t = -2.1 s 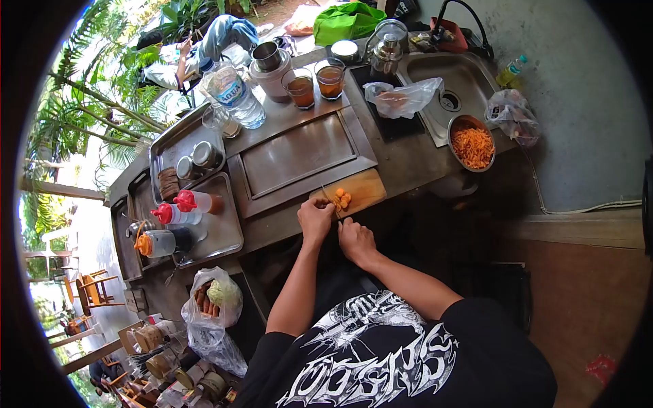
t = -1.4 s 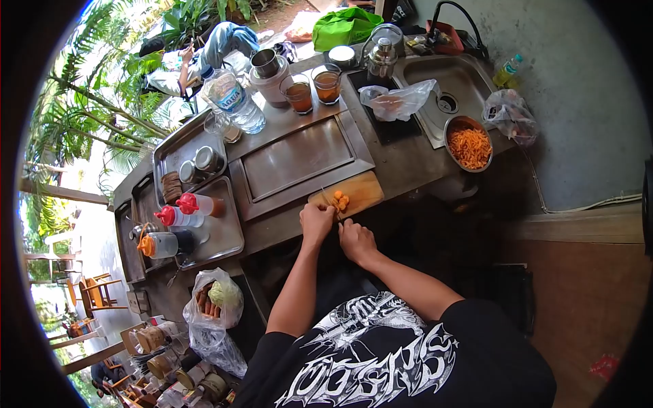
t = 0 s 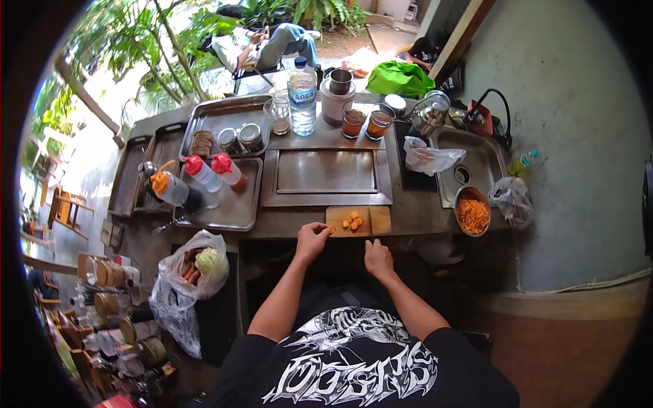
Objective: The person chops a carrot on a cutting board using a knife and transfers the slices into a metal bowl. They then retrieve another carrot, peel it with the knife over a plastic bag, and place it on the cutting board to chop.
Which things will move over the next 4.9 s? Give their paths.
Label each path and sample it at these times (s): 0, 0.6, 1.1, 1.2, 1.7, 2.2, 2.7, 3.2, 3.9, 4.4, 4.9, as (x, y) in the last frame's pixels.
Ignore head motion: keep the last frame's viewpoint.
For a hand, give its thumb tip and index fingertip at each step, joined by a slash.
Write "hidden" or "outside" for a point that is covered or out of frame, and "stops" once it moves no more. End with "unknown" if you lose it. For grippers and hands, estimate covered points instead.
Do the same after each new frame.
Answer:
carrot pieces: (331, 230) (345, 224) (366, 225) stops
left hand: (327, 229)/(327, 229) (350, 225)/(348, 222) (369, 225)/(367, 221) (369, 229)/(368, 226) (365, 235)/(367, 229) (366, 232)/(367, 229) (365, 231)/(367, 226) stops

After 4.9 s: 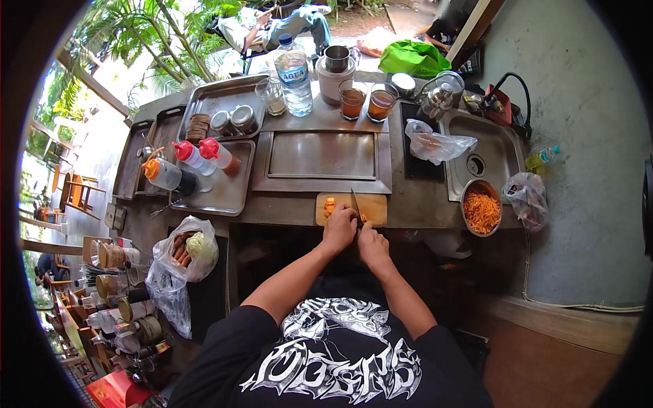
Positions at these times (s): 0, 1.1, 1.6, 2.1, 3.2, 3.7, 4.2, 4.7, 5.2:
kitchen knife: (355, 205) (371, 212) (369, 213) (365, 212) (361, 210) (358, 211) stops
carrot pieces: (357, 216) (331, 213) (338, 218) (358, 217) stops
left hand: (355, 219)/(355, 216) (335, 222)/(332, 216) (338, 221)/(335, 219) (356, 216)/(356, 212) (358, 220)/(357, 216) (355, 221)/(355, 218) stops

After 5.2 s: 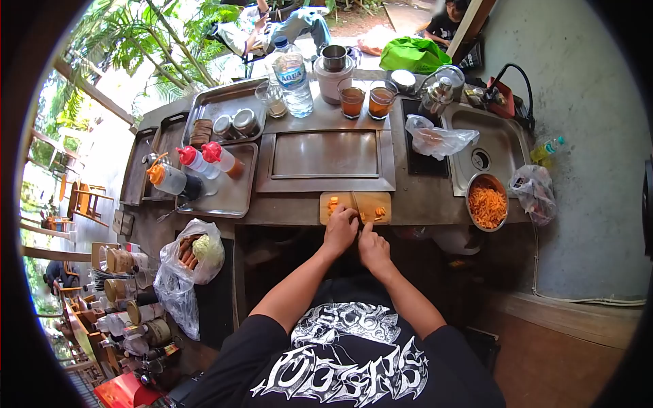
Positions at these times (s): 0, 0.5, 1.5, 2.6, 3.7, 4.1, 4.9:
kitchen knife: (357, 208) (357, 210) (375, 205) (369, 209) (366, 210) (366, 209) (362, 207)
carrot pieces: (360, 216) (333, 210) (330, 207) (358, 213) (363, 215) stops
left hand: (356, 218)/(356, 215) (338, 217)/(334, 210) (332, 211)/(326, 206) (357, 214)/(358, 205) (362, 222)/(364, 219) stops
right hand: (361, 235)/(369, 233) (363, 234)/(371, 234) (376, 229)/(383, 225) (368, 231)/(376, 228) (370, 236)/(376, 236) (369, 231)/(376, 232) (367, 231)/(374, 232)

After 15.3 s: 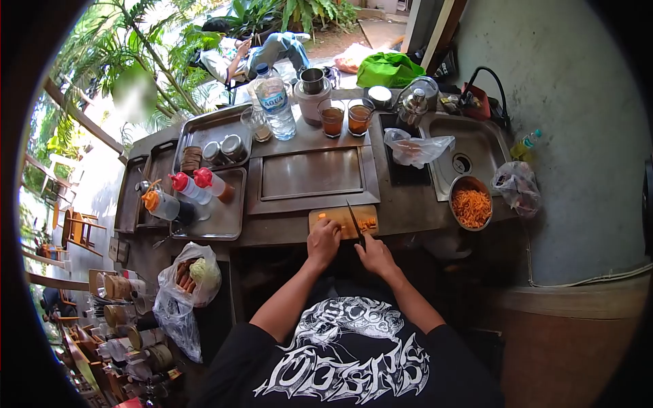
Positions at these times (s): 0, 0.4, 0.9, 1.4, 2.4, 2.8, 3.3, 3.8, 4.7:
kitchen knife: (354, 219) (348, 224) (344, 226) (343, 222) (342, 223) (341, 223) (340, 223) (339, 223) (345, 222)
carrot pieces: (338, 226) (344, 232) (342, 229) (342, 228) (342, 229) (343, 231) (341, 231) (343, 232) (353, 229)
left hand: (340, 229)/(337, 227) (341, 235)/(340, 232) (343, 236)/(343, 233) (341, 233)/(341, 229) (337, 233)/(339, 231) (336, 235)/(339, 231) (339, 235)/(339, 230) (338, 234)/(338, 229) (321, 240)/(320, 236)
right hand: (357, 245)/(365, 241) (352, 251)/(360, 247) (357, 259)/(360, 251) (357, 255)/(360, 244) (358, 259)/(360, 245) (356, 258)/(358, 247) (356, 258)/(357, 242) (350, 256)/(356, 248) (348, 248)/(357, 245)

